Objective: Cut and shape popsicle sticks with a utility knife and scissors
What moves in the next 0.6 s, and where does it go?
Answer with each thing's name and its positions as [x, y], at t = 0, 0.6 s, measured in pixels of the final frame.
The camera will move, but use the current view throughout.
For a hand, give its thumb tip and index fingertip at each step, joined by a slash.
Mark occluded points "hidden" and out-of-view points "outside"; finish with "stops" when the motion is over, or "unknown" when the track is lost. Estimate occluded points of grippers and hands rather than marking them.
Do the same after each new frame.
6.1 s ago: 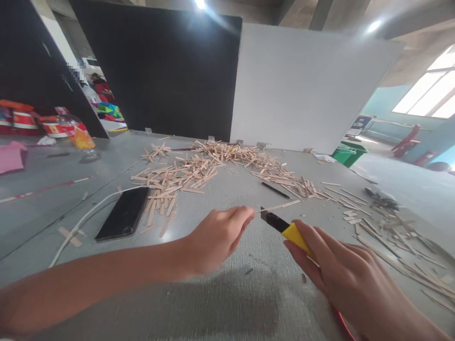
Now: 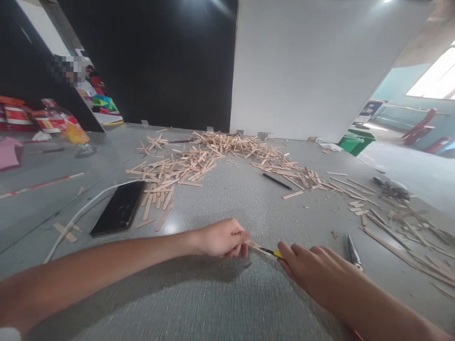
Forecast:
right hand: [286, 256]/[286, 262] [302, 256]/[286, 260]

